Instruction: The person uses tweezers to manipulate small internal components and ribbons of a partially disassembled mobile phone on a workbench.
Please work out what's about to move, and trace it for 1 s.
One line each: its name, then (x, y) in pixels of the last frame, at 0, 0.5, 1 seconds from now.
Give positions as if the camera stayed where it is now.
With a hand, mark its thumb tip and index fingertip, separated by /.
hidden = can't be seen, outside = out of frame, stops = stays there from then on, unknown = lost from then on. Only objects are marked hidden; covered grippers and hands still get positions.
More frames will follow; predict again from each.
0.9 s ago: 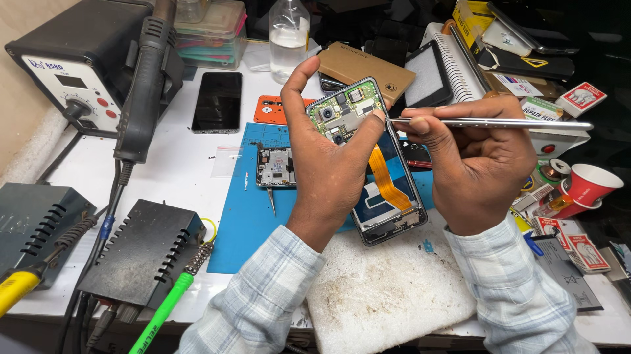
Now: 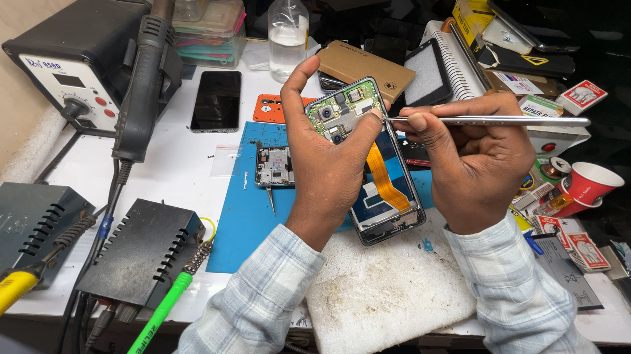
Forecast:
silver metal tweezers: (489, 120) (521, 112) (426, 129)
left hand: (373, 116)/(320, 60) (356, 119)/(309, 71) (364, 109)/(317, 56)
right hand: (422, 113)/(443, 106) (468, 99)/(463, 97) (386, 135)/(395, 122)

